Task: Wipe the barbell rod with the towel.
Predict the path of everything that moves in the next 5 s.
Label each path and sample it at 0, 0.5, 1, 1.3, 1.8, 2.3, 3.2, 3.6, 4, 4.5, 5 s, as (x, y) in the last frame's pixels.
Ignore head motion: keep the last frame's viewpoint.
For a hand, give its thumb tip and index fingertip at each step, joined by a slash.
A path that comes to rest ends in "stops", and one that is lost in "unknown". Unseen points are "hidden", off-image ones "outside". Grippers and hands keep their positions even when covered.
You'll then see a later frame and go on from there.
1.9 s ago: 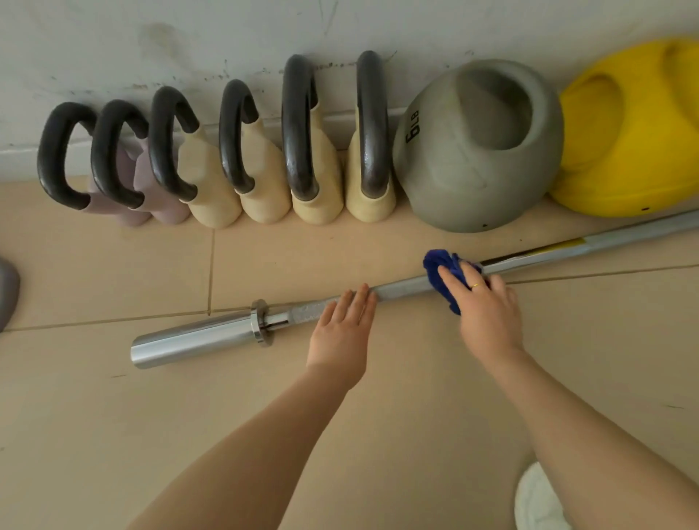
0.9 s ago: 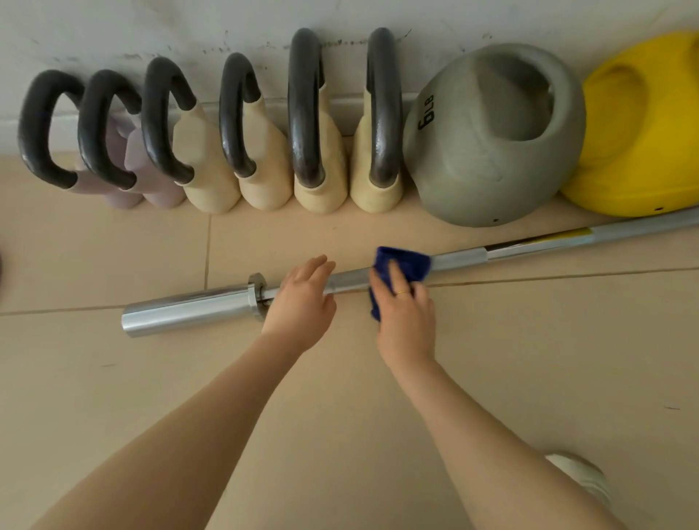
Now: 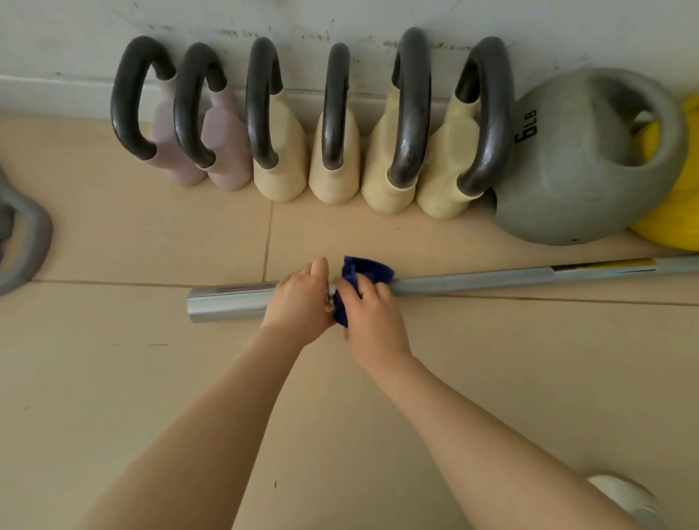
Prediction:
blue towel: (362, 279) (359, 279) (451, 270) (453, 281) (540, 277) (544, 302) (367, 342) (339, 361) (254, 359) (249, 366) (207, 357)
silver barbell rod: (459, 282) (462, 290) (464, 294) (478, 295) (494, 302) (498, 328) (485, 353) (462, 369) (398, 383) (390, 382) (378, 369)
left hand: (333, 303)/(321, 271) (336, 323)/(330, 282) (346, 308)/(346, 262) (405, 304)/(414, 267) (441, 302)/(440, 285) (438, 337)/(433, 315) (346, 366)/(339, 313) (241, 355)/(219, 321) (156, 382)/(193, 367) (137, 381)/(191, 359) (131, 358)/(184, 341)
right hand: (351, 325)/(343, 284) (387, 283)/(381, 271) (471, 287)/(462, 270) (480, 306)/(462, 280) (547, 313)/(544, 284) (548, 316)/(537, 299) (351, 377)/(344, 345) (340, 339)/(344, 327) (237, 397)/(241, 367) (271, 380)/(258, 352) (221, 387)/(197, 351)

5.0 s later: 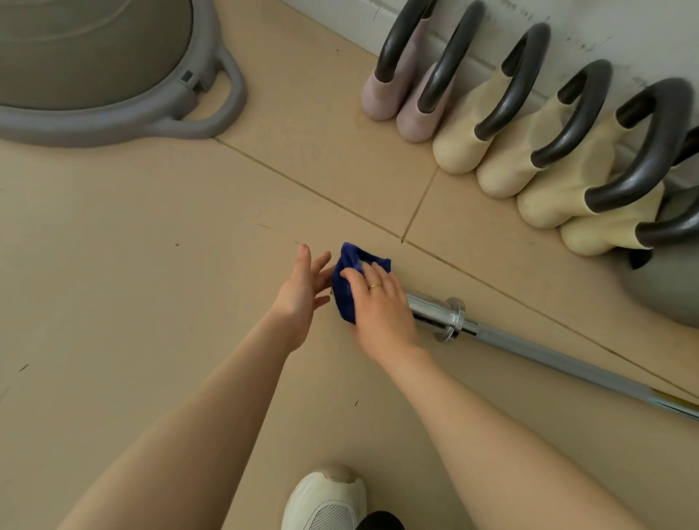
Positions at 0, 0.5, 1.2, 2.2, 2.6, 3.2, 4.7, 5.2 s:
blue towel: (355, 274) (382, 263) (393, 260) (372, 228) (422, 247) (422, 312) (390, 253) (512, 297)
silver barbell rod: (524, 350) (520, 330) (519, 319) (526, 298) (531, 300) (530, 346) (540, 323) (576, 331)
left hand: (303, 245)/(330, 252) (316, 233)/(339, 245) (339, 261)/(339, 245) (345, 231)/(364, 213) (362, 227)/(358, 216) (351, 298)/(356, 254) (367, 277)/(355, 234) (385, 302)/(399, 252)
right hand: (356, 304)/(349, 265) (377, 293)/(376, 257) (394, 283)/(397, 244) (360, 263)/(358, 213) (423, 274)/(428, 241) (421, 285)/(416, 298) (381, 283)/(380, 242) (520, 332)/(518, 288)

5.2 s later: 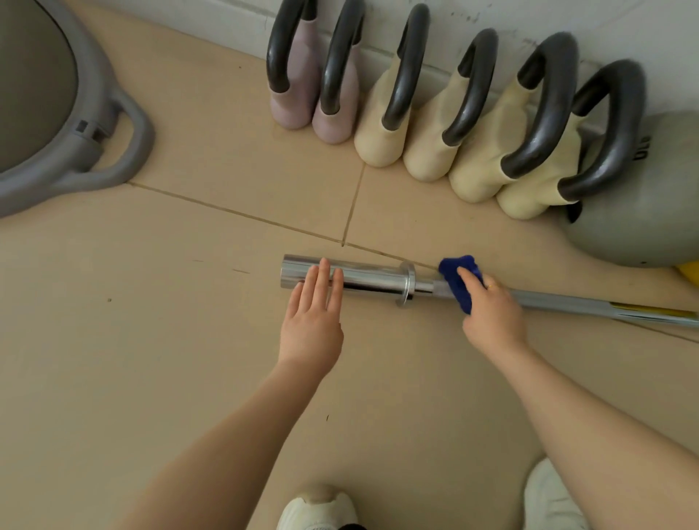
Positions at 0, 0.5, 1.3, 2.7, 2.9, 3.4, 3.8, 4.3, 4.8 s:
blue towel: (459, 278) (443, 266) (375, 238) (380, 231) (448, 240) (423, 237) (452, 259) (456, 243) (476, 244)
silver barbell rod: (519, 299) (515, 287) (479, 267) (500, 259) (513, 260) (513, 260) (533, 270) (545, 269) (539, 270)
left hand: (333, 311)/(333, 259) (327, 291)/(337, 238) (286, 250)/(287, 228) (331, 225)/(296, 205) (390, 251)/(381, 217) (394, 271)/(404, 222) (390, 281)/(402, 229) (429, 267)/(435, 227) (446, 276)/(436, 229)
right hand: (473, 311)/(464, 266) (447, 293)/(444, 248) (372, 269)/(376, 225) (413, 249)/(399, 230) (449, 262)/(441, 226) (421, 256)/(418, 220) (470, 296)/(449, 282) (452, 267)/(461, 231) (466, 286)/(465, 260)

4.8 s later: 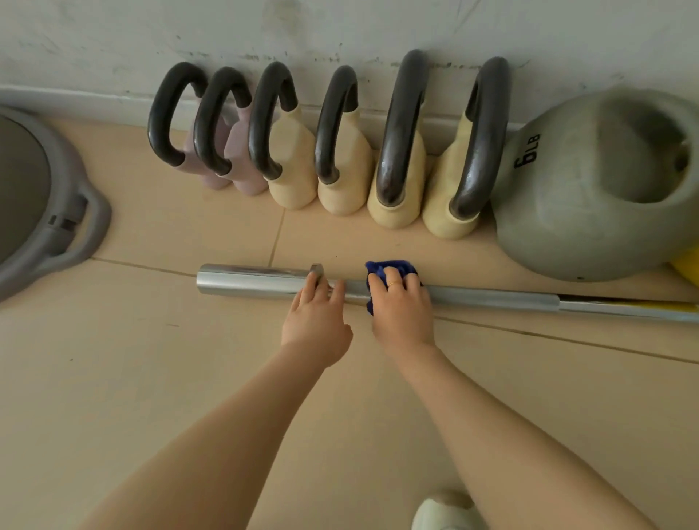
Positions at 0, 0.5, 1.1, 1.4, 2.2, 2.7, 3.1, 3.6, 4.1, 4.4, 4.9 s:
blue towel: (391, 274) (474, 286) (523, 296) (469, 291) (382, 282) (363, 277) (378, 277) (442, 286) (494, 298) (522, 309) (457, 328)
silver barbell rod: (459, 296) (477, 301) (485, 300) (479, 298) (453, 294) (444, 297) (447, 299) (466, 300) (474, 306) (480, 321) (473, 337)
left hand: (347, 314)/(336, 266) (372, 333)/(374, 281) (369, 336)/(373, 279) (365, 329)/(349, 267) (334, 311)/(340, 268) (328, 308)/(323, 261) (331, 311)/(333, 263) (370, 297)/(373, 254) (382, 298)/(394, 270) (388, 307)/(394, 290) (381, 329)/(381, 310)
right hand: (385, 320)/(381, 292) (465, 316)/(459, 281) (521, 330)/(527, 286) (444, 325)/(451, 278) (363, 306)/(364, 275) (354, 308)/(350, 284) (373, 298)/(370, 277) (442, 328)/(435, 294) (504, 339)/(500, 301) (506, 348)/(514, 320) (460, 359)/(459, 336)

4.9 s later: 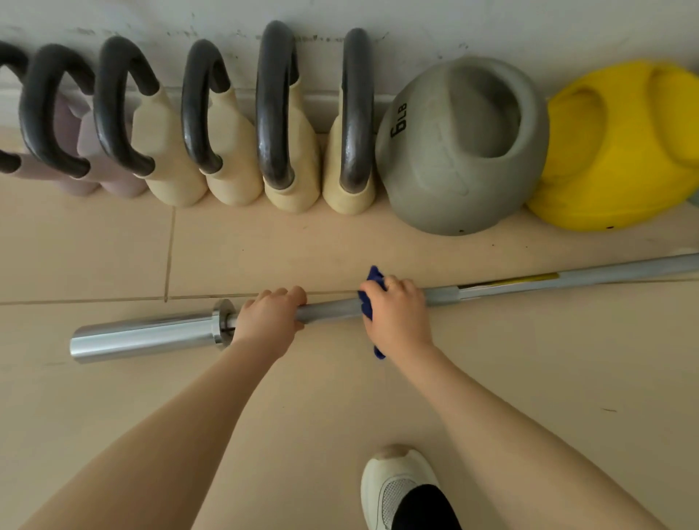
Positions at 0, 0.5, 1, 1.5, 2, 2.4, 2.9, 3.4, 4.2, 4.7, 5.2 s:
blue towel: (372, 298) (300, 314) (260, 322) (332, 302) (318, 274) (311, 267) (316, 254) (339, 255) (443, 285) (402, 346) (354, 361)
silver barbell rod: (388, 303) (379, 312) (367, 316) (363, 305) (356, 289) (357, 277) (356, 266) (363, 266) (396, 293) (403, 340) (408, 368)
left hand: (302, 315)/(299, 296) (236, 357)/(246, 331) (230, 386)/(228, 333) (230, 328)/(223, 282) (219, 334)/(225, 303) (234, 330)/(222, 274) (232, 286)/(222, 234) (237, 301)/(256, 275) (298, 305)/(300, 290) (290, 356)/(290, 343) (271, 388)/(274, 359)
right hand: (380, 326)/(376, 305) (302, 327)/(298, 312) (274, 330)/(272, 318) (330, 300)/(328, 294) (315, 298)/(311, 290) (314, 293)/(307, 273) (319, 285)/(316, 270) (328, 292)/(327, 272) (439, 288)/(438, 282) (393, 323)/(389, 317) (347, 365)/(341, 360)

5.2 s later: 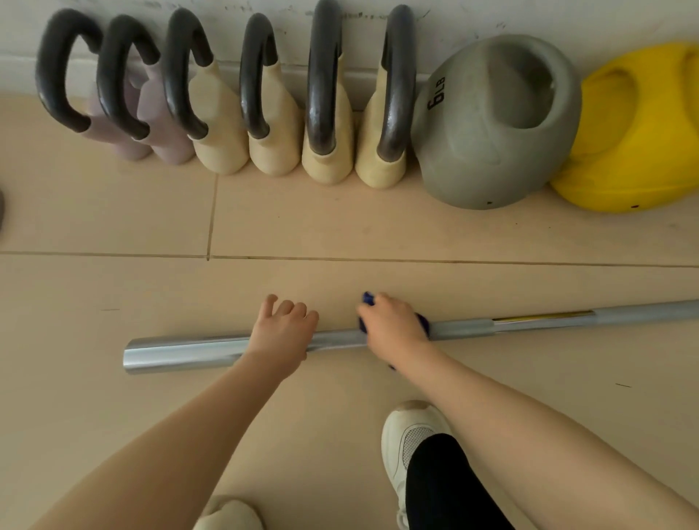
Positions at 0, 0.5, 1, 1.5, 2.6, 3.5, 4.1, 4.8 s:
blue towel: (380, 321) (321, 349) (339, 336) (351, 298) (278, 279) (363, 250) (473, 241) (445, 239)
silver barbell rod: (431, 330) (418, 352) (415, 342) (400, 309) (392, 288) (400, 263) (422, 258) (423, 256)
left hand: (302, 342)/(305, 316) (290, 367)/(285, 348) (289, 379)/(270, 340) (283, 311)/(266, 290) (277, 311)/(266, 256) (260, 283)/(281, 272) (350, 284)/(368, 270) (337, 289)/(361, 266)
right hand: (374, 323)/(367, 320) (323, 338)/(311, 333) (342, 333)/(329, 325) (358, 314)/(352, 302) (285, 308)/(281, 293) (366, 296)/(357, 264) (476, 267)/(470, 244) (467, 270)/(459, 239)

